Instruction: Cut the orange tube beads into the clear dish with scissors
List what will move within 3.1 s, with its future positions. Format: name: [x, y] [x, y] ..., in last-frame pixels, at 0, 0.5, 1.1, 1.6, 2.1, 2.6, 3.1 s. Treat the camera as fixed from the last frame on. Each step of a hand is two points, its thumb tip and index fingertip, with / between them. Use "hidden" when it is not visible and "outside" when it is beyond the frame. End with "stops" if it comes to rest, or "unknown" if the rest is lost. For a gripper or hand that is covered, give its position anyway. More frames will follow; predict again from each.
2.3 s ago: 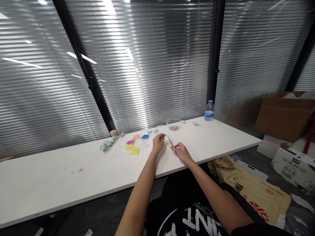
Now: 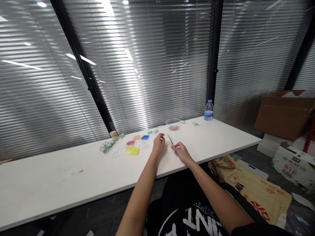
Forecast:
clear dish with orange beads: [166, 143] [167, 140] [168, 138] [168, 138] [169, 138] [169, 138] [166, 137]
left hand: [166, 136]/[165, 135] [169, 140]/[167, 139] [170, 145]/[169, 142] stops

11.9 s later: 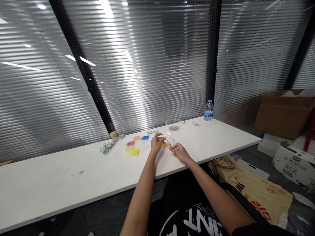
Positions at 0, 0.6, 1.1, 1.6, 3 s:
left hand: [164, 136]/[163, 135] [163, 135]/[163, 135] [164, 136]/[163, 135] [167, 142]/[166, 141] [169, 144]/[166, 142]

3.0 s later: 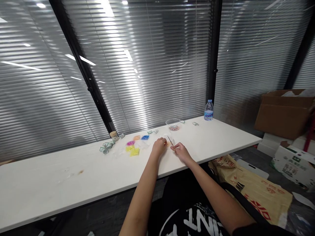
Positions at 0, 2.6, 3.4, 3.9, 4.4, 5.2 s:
left hand: [169, 144]/[167, 142] [168, 142]/[167, 141] [170, 144]/[169, 142] [169, 140]/[167, 139] [165, 135]/[165, 135] [164, 134]/[164, 135]

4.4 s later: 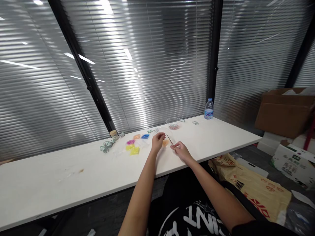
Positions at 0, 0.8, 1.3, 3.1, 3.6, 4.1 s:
left hand: [165, 134]/[165, 134] [163, 133]/[164, 134] [163, 133]/[163, 132] [162, 134]/[162, 133] [164, 145]/[163, 146] [165, 143]/[165, 144]

